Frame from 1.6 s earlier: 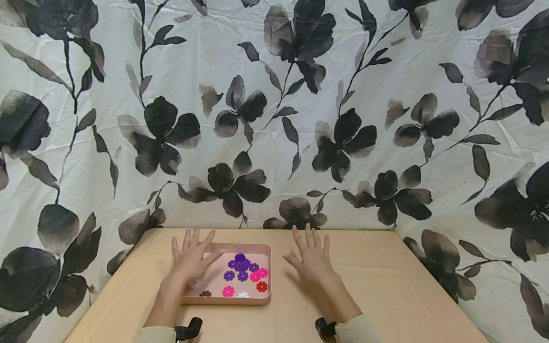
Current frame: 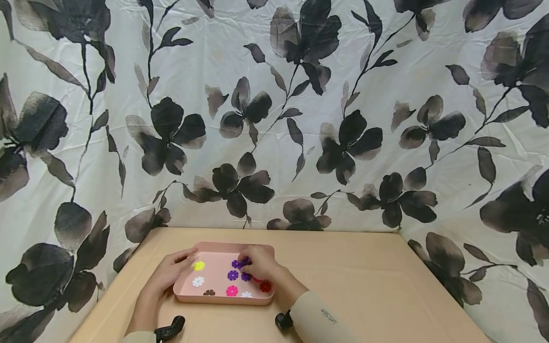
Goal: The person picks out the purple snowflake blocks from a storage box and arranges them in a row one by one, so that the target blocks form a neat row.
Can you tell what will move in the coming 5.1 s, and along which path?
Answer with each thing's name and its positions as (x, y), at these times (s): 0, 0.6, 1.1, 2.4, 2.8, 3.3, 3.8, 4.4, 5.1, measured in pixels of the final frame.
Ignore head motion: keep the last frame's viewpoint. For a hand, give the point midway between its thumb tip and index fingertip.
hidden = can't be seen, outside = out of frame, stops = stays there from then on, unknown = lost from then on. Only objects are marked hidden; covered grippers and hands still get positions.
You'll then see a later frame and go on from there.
purple snowflake block: (245, 262) (244, 263) (254, 254) (289, 250) (290, 254) (290, 260) stops
right hand: (237, 269) (238, 270) (249, 257) (287, 252) (288, 256) (288, 262) (288, 260) (265, 248) (242, 261)

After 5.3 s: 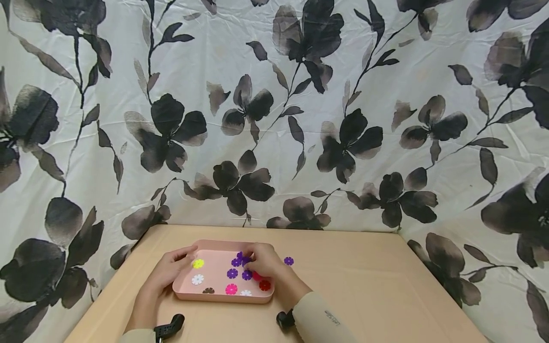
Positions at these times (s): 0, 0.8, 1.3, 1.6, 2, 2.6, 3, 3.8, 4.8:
purple snowflake block: (246, 264) (247, 264) (248, 263) (249, 261) (268, 251) (287, 248) (295, 251) (298, 261) (296, 263)
right hand: (240, 264) (242, 269) (241, 267) (247, 261) (262, 254) (286, 248) (293, 253) (296, 263) (296, 262)

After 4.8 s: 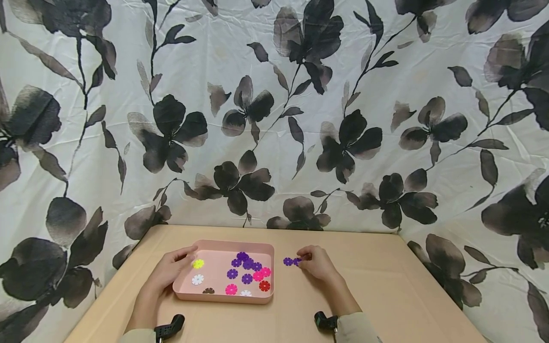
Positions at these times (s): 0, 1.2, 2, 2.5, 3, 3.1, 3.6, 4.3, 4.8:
purple snowflake block: (247, 265) (247, 265) (247, 265) (247, 265) (248, 266) (248, 266) (259, 254) (284, 247) (296, 249)
right hand: (296, 260) (252, 256) (242, 267) (243, 269) (243, 271) (243, 270) (256, 257) (283, 248) (296, 251)

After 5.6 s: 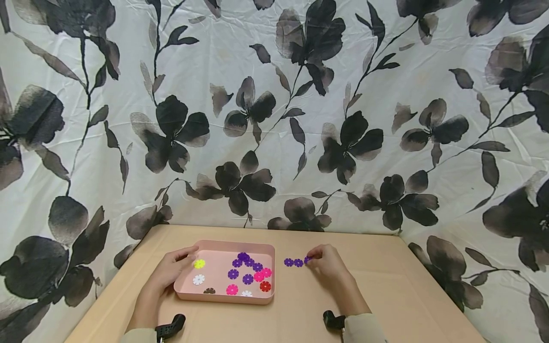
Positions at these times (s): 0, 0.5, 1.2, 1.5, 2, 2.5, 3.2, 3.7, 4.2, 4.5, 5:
purple snowflake block: (257, 267) (257, 267) (257, 267) (257, 267) (257, 267) (257, 267) (257, 266) (257, 265) (257, 266) (257, 263) (266, 253)
right hand: (307, 262) (308, 263) (294, 247) (281, 251) (261, 259) (253, 262) (252, 270) (252, 271) (253, 271) (253, 265) (262, 256)

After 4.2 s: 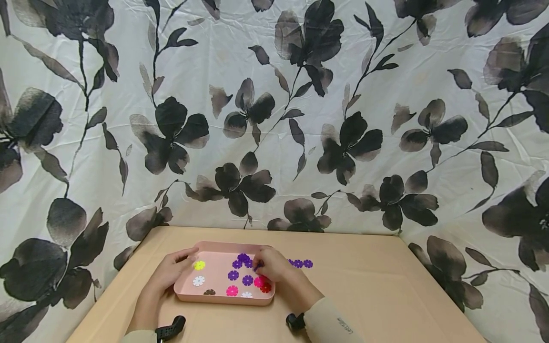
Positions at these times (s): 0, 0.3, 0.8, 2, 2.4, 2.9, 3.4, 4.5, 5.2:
purple snowflake block: (256, 267) (257, 264) (266, 255) (296, 246) (306, 251) (316, 259) stops
right hand: (252, 273) (252, 266) (261, 257) (295, 249) (304, 253) (315, 260) (316, 264) (297, 243) (256, 262)

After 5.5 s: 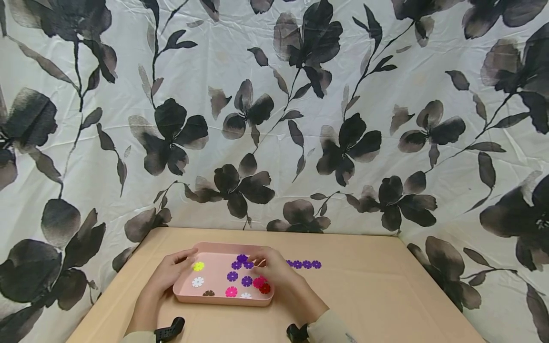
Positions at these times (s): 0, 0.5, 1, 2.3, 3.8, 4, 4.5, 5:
purple snowflake block: (247, 281) (247, 281) (246, 281) (255, 271) (301, 245) (307, 248) (321, 253) (325, 258)
right hand: (247, 268) (241, 284) (244, 286) (249, 273) (299, 247) (306, 249) (321, 255) (324, 260)

